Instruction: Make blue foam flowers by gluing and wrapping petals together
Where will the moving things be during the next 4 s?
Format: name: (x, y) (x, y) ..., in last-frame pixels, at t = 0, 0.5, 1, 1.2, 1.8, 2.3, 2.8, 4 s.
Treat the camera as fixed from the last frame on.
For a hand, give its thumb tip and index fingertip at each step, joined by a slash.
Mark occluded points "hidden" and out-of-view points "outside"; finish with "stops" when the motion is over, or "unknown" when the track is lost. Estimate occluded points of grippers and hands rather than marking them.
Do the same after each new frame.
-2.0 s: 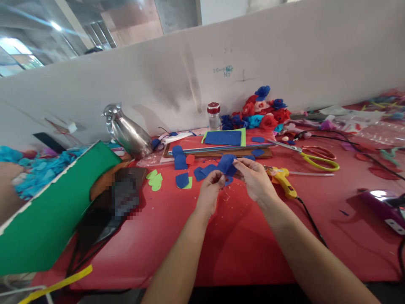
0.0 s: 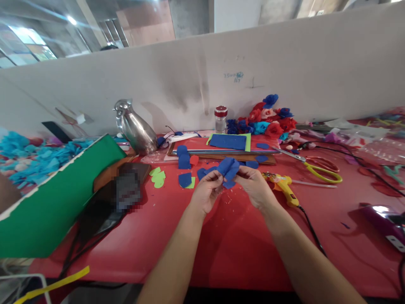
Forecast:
right hand: (227, 175)/(227, 175) (227, 175)/(227, 174) (230, 174)/(232, 171) (238, 167)/(236, 167) (225, 178)/(226, 176) stops

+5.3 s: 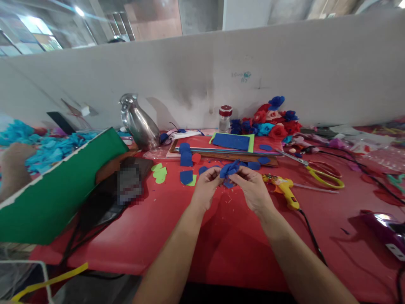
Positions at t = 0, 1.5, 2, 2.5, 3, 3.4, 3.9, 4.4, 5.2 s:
right hand: (228, 173)/(229, 176) (245, 164)/(241, 163) (240, 167)/(239, 168) (233, 169)/(236, 171) (235, 170)/(235, 170) (240, 168)/(242, 166) (235, 169)/(238, 166) (235, 169)/(239, 167) (223, 177)/(232, 173)

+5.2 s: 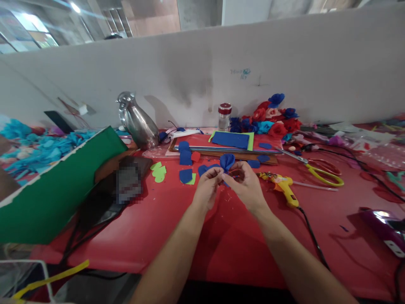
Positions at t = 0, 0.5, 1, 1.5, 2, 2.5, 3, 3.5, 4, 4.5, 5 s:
left hand: (227, 174)/(222, 174) (227, 176)/(225, 174) (224, 174)/(221, 177) (222, 174)/(218, 177) (226, 171)/(221, 171) (223, 170)/(221, 170) (224, 171)/(220, 170) (179, 163)/(179, 165) (209, 170)/(209, 168) (214, 173)/(212, 178) (229, 174)/(227, 171)
right hand: (223, 175)/(231, 171) (227, 173)/(232, 172) (225, 175)/(226, 174) (223, 174)/(224, 172) (223, 174)/(222, 172) (223, 175)/(223, 173) (222, 175)/(223, 173) (227, 170)/(229, 170) stops

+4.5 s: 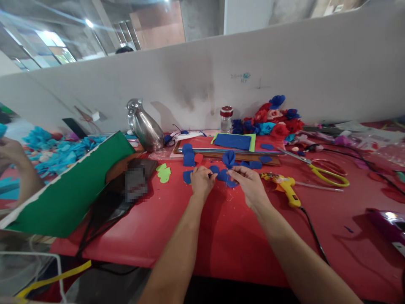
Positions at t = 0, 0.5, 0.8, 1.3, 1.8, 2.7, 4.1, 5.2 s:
blue foam flower: (228, 159) (226, 160) (225, 160) (191, 154) (198, 153) (216, 157) (202, 158) (202, 160)
blue foam petal: hidden hidden hidden (225, 177) (221, 175) (223, 175) (217, 169) (215, 168)
left hand: (216, 173)/(214, 178) (230, 174)/(228, 171) (228, 174)/(227, 174) (202, 159)/(199, 165) (206, 162)/(202, 166) (219, 167)/(214, 170) (220, 166)/(209, 173) (220, 167)/(209, 173)
right hand: (227, 170)/(229, 171) (227, 171)/(229, 171) (227, 172)/(228, 174) (225, 173)/(222, 174) (222, 168)/(218, 167) (221, 174)/(222, 172) (224, 169)/(225, 172) (221, 173)/(221, 176)

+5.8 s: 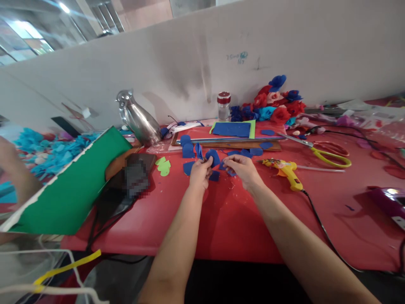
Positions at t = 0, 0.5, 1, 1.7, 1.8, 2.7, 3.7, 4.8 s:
blue foam flower: (199, 152) (186, 149) (200, 150) (184, 148) (172, 152) (210, 174) (209, 174) (209, 152)
blue foam petal: (213, 157) (198, 155) (199, 152) (202, 148) (185, 145) (241, 184) (241, 184) (228, 165)
yellow hot glue gun: (288, 170) (288, 170) (288, 170) (288, 170) (288, 170) (299, 170) (273, 186) (279, 166)
left hand: (216, 157)/(205, 164) (200, 153)/(190, 161) (210, 151)/(214, 160) (202, 151)/(199, 158) (189, 149)/(189, 158) (236, 183)/(235, 180) (237, 187)/(235, 181) (228, 164)/(221, 164)
right hand: (225, 162)/(224, 164) (240, 158)/(234, 158) (230, 158)/(232, 162) (241, 152)/(240, 152) (238, 163)/(235, 161) (289, 185)/(289, 180) (268, 192)/(282, 202) (283, 167)/(289, 177)

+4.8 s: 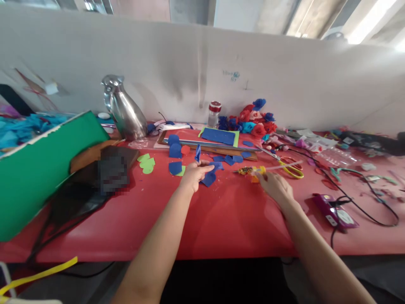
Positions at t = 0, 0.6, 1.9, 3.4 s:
blue foam flower: (198, 154) (195, 153) (217, 155) (224, 157)
blue foam petal: (215, 167) (210, 163) (219, 165) (223, 164)
left hand: (215, 167)/(208, 165) (214, 161)/(206, 164) (220, 166)/(218, 171) (227, 166)/(225, 175)
right hand: (258, 174)/(263, 183) (214, 170)/(210, 166) (227, 166)/(227, 166) (229, 164)/(229, 165)

